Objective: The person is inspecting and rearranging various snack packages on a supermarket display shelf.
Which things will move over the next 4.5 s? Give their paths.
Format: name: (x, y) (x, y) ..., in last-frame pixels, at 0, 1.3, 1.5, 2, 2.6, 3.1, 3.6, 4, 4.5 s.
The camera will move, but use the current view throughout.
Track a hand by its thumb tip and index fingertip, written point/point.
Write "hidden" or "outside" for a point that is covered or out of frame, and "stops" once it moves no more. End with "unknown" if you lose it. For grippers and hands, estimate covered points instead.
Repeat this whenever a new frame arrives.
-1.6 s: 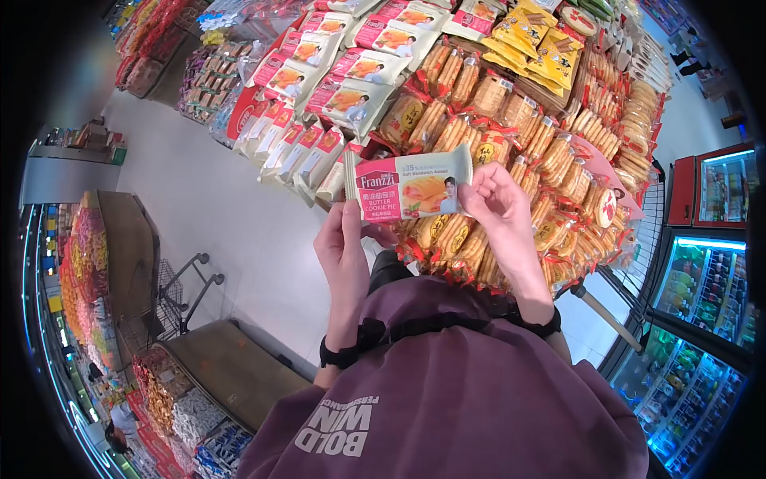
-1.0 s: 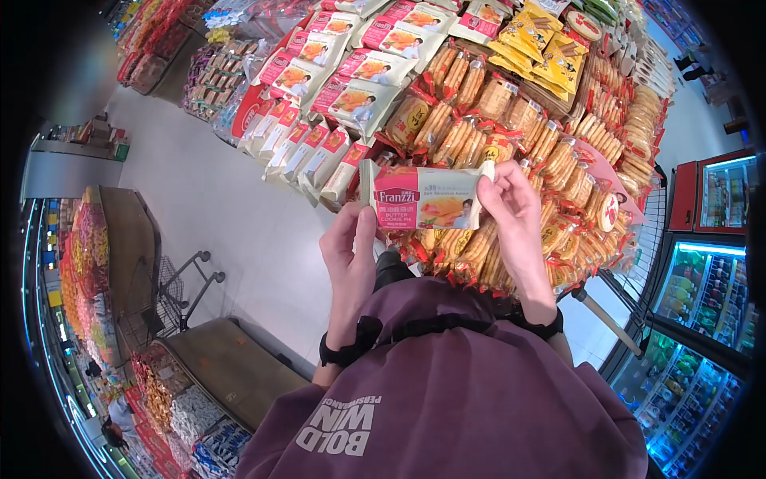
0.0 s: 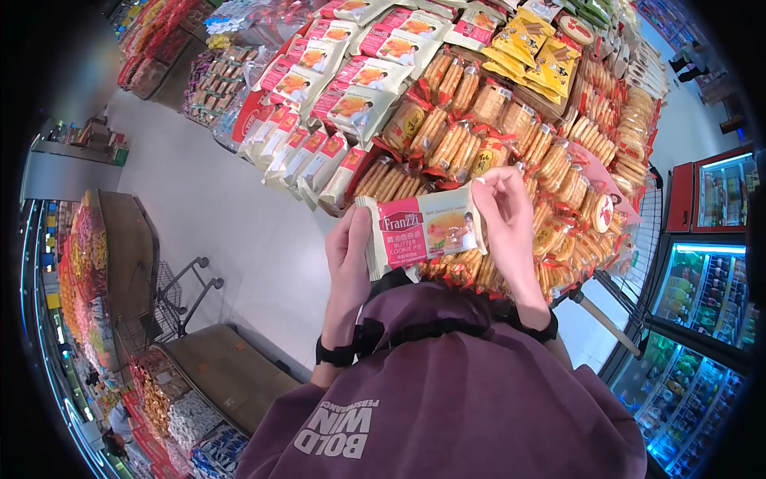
pink and cream Franzzi cookie pack: (424, 228) (366, 70) (373, 66) stops
clear and pink bag of hawthorn strips: hidden hidden outside outside outside outside outside outside (278, 18)
left hand: (358, 209)/(385, 212) (301, 226)/(322, 241) (305, 217)/(324, 234) (296, 215)/(292, 211) (356, 222)/(362, 215) (353, 225)/(358, 220) (348, 230)/(355, 226) (302, 238)/(307, 233) (215, 226)/(223, 221)
right hand: (475, 185)/(478, 184) (349, 70)/(363, 50) (371, 50)/(380, 38) (481, 121)/(484, 103) (480, 195)/(479, 169) (500, 112)/(497, 83) outside outside (264, 34)/(241, 17)

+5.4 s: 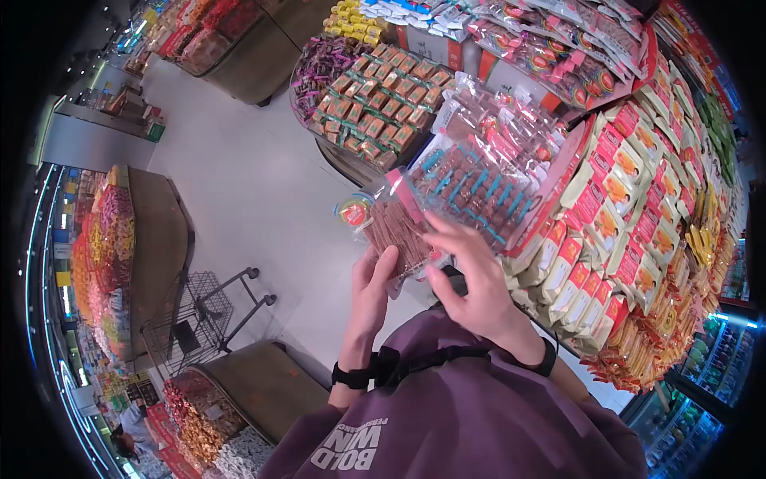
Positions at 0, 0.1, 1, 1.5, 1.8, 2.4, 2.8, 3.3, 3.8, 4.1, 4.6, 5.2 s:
clear and pink bag of hawthorn strips: (393, 228) (399, 211) (449, 164) (446, 164) (446, 201) (452, 170) (452, 171) (456, 173) (455, 175) (454, 175) (463, 175) (461, 175)
left hand: (390, 248)/(400, 232) (400, 234)/(406, 216) (445, 189)/(441, 156) (440, 191)/(439, 161) (437, 203)/(437, 182) (443, 181)/(437, 163) (443, 184)/(439, 161) (448, 193)/(444, 165) (447, 194)/(439, 170) (447, 195)/(438, 169) (454, 195)/(447, 169) (456, 192)/(455, 179)
right hand: (433, 266)/(432, 234) (439, 224)/(447, 189) (466, 179)/(483, 151) (465, 182)/(477, 160) (469, 199)/(474, 188) (469, 181)/(488, 158) (473, 178)/(492, 155) (470, 181)/(493, 158) (467, 182)/(490, 159) (467, 183)/(490, 160) (470, 181)/(494, 158) (471, 180)/(495, 158)

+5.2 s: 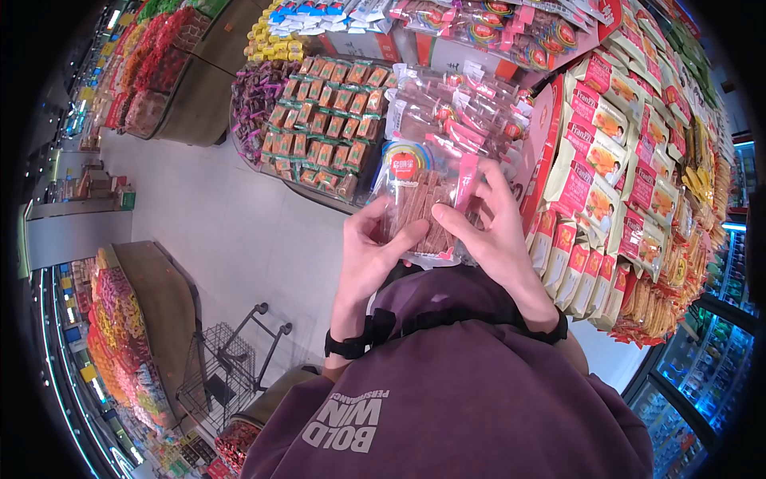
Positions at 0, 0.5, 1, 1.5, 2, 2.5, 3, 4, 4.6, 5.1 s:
clear and pink bag of hawthorn strips: (424, 199) (426, 198) (428, 199) (432, 197) (434, 202) (433, 200) (409, 207) (389, 130) (404, 128) (408, 131)
left hand: (423, 223)/(418, 205) (423, 222)/(417, 210) (424, 220)/(422, 207) (429, 231)/(429, 218) (432, 235)/(432, 224) (439, 243)/(439, 239) (417, 238)/(411, 222) (372, 132)/(367, 118) (391, 128)/(394, 109) (394, 136)/(393, 117)
right hand: (435, 210)/(458, 170) (435, 211)/(459, 172) (436, 211)/(459, 169) (441, 205)/(464, 162) (443, 204)/(461, 164) (445, 200)/(463, 164) (420, 227)/(437, 179) (451, 254)/(453, 233) (455, 248)/(455, 226) (447, 246)/(443, 226)

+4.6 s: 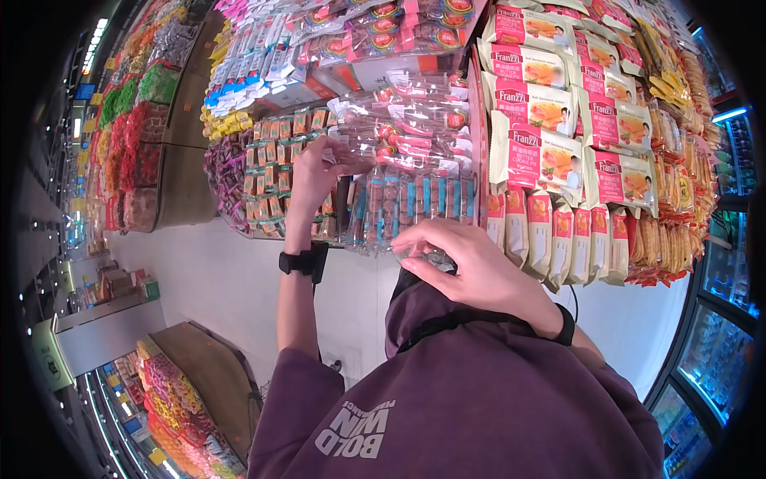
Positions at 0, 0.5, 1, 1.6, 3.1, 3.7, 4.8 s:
small orange snack in green-edged wrapper: hidden hidden hidden hidden (315, 202) hidden (288, 208)
left hand: (344, 164)/(338, 146) (350, 169)/(343, 152) (346, 184)/(327, 167) (349, 175)/(344, 156) (300, 229)/(307, 216) (293, 227)/(301, 215) (286, 219)/(285, 211)
right hand: (409, 266)/(402, 246) (404, 265)/(394, 248) (403, 268)/(398, 249) (406, 266)/(401, 248) (317, 134)/(315, 127) (352, 208)/(339, 192) (278, 222)/(275, 203)

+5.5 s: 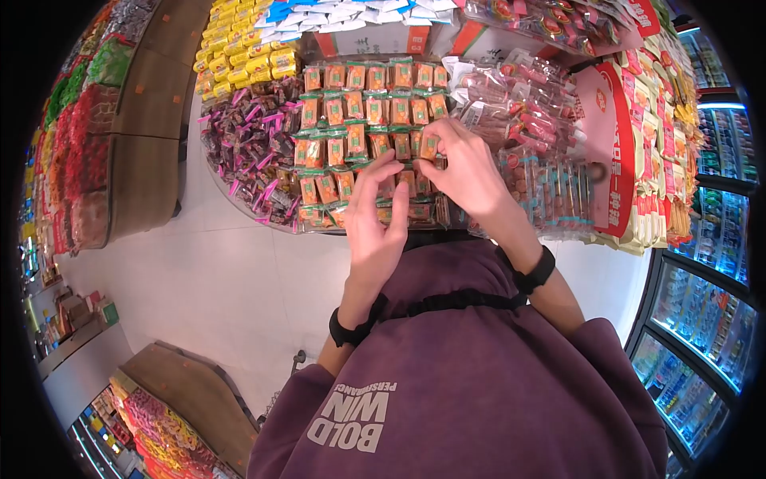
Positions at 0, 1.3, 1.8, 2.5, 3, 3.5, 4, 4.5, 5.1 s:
clear and blue hawthorn snack bag: (484, 191) (484, 191) (487, 184) (492, 174) (496, 181) (518, 197) (518, 197) (518, 197) hidden
left hand: (402, 185)/(399, 167) (370, 175)/(362, 148) (371, 184)/(380, 168) (500, 213)/(513, 199) (501, 196)/(484, 182) (519, 202)/(491, 180) (558, 262)/(569, 247) (618, 255)/(626, 240) (577, 336)/(578, 326)
right hand: (426, 161)/(430, 134) (385, 163)/(384, 148) (435, 190)/(433, 170) (521, 206)/(536, 189) (598, 250)/(606, 229) (619, 282)/(625, 271) (632, 273)/(636, 274) (629, 307)/(633, 308) (631, 346)/(632, 351)

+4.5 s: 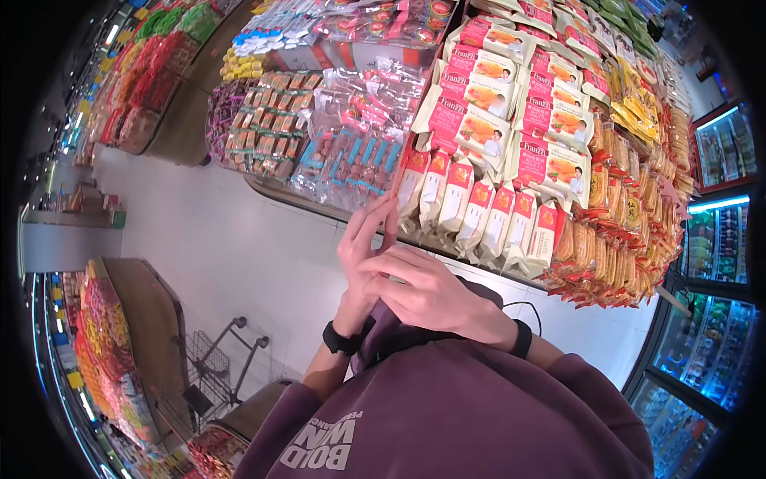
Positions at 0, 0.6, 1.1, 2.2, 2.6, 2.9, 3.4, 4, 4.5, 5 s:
round rice cracker pack: hidden hidden hidden (693, 223) (664, 289) (656, 298) (672, 283) (676, 271) (676, 278) (692, 270)
shopping cart with groceries: hidden (705, 243) (705, 243) (705, 243) (705, 243) (705, 243) (705, 243) (686, 230) (682, 228) (685, 214)
left hand: (394, 225)/(391, 200) (426, 378)/(430, 366) (491, 373)/(491, 363) (665, 324)/(668, 312) (661, 298)/(658, 291) (659, 305)/(655, 298) (676, 288)/(670, 282) (676, 279)/(673, 276) (678, 284)/(675, 281) (694, 276)/(690, 268)
right hand: (382, 290)/(374, 284) (453, 402)/(448, 408) (547, 393)/(542, 399) (691, 232)/(696, 220) (675, 306)/(681, 296) (660, 258)/(660, 247) (681, 254)/(683, 249) (664, 282)/(660, 291) (666, 275)/(662, 285) (671, 255)/(667, 263)

